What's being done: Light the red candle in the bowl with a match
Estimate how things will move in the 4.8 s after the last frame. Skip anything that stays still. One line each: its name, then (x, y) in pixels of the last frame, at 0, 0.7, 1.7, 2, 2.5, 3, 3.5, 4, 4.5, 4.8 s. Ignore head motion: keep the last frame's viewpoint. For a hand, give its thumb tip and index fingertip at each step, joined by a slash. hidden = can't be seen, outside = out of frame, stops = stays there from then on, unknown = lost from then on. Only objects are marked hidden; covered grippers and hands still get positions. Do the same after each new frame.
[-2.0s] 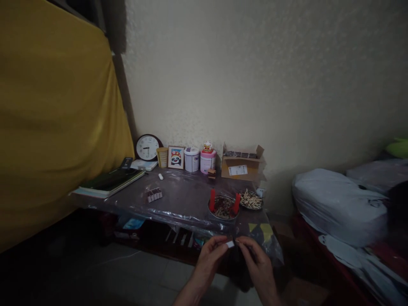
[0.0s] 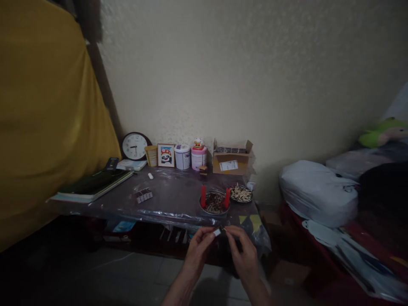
small matchbox: (217, 232) (215, 232) (210, 227) stops
wooden match: (224, 229) (231, 230) (243, 223) (242, 222) (241, 223) (240, 213) (240, 203) (237, 194) (235, 191) (234, 190)
left hand: (213, 234)/(213, 231) (211, 233)/(212, 232) (206, 229)/(208, 230) stops
right hand: (230, 236)/(226, 233) (233, 233)/(228, 230) (248, 226)/(246, 227) stops

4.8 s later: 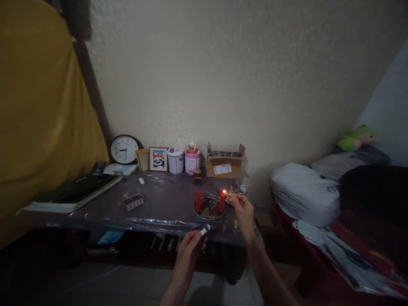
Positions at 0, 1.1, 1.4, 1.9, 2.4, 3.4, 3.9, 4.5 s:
small matchbox: (204, 231) (204, 231) (204, 231) (205, 232) (206, 233) (208, 236) stops
wooden match: (228, 194) (228, 192) (229, 192) (252, 207) (253, 210) (251, 213) (251, 213) (230, 192)
right hand: (234, 196)/(232, 196) (233, 194)/(232, 196) (235, 194)/(233, 195) (258, 205)/(259, 209) (260, 212)/(260, 213) (256, 214)/(256, 215) (252, 213)/(252, 214) (230, 195)/(229, 196)

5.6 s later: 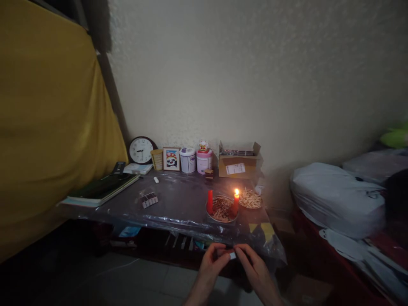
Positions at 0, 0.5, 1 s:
right hand: (238, 249)/(233, 251) (233, 257)/(231, 255) (232, 257)/(230, 255)

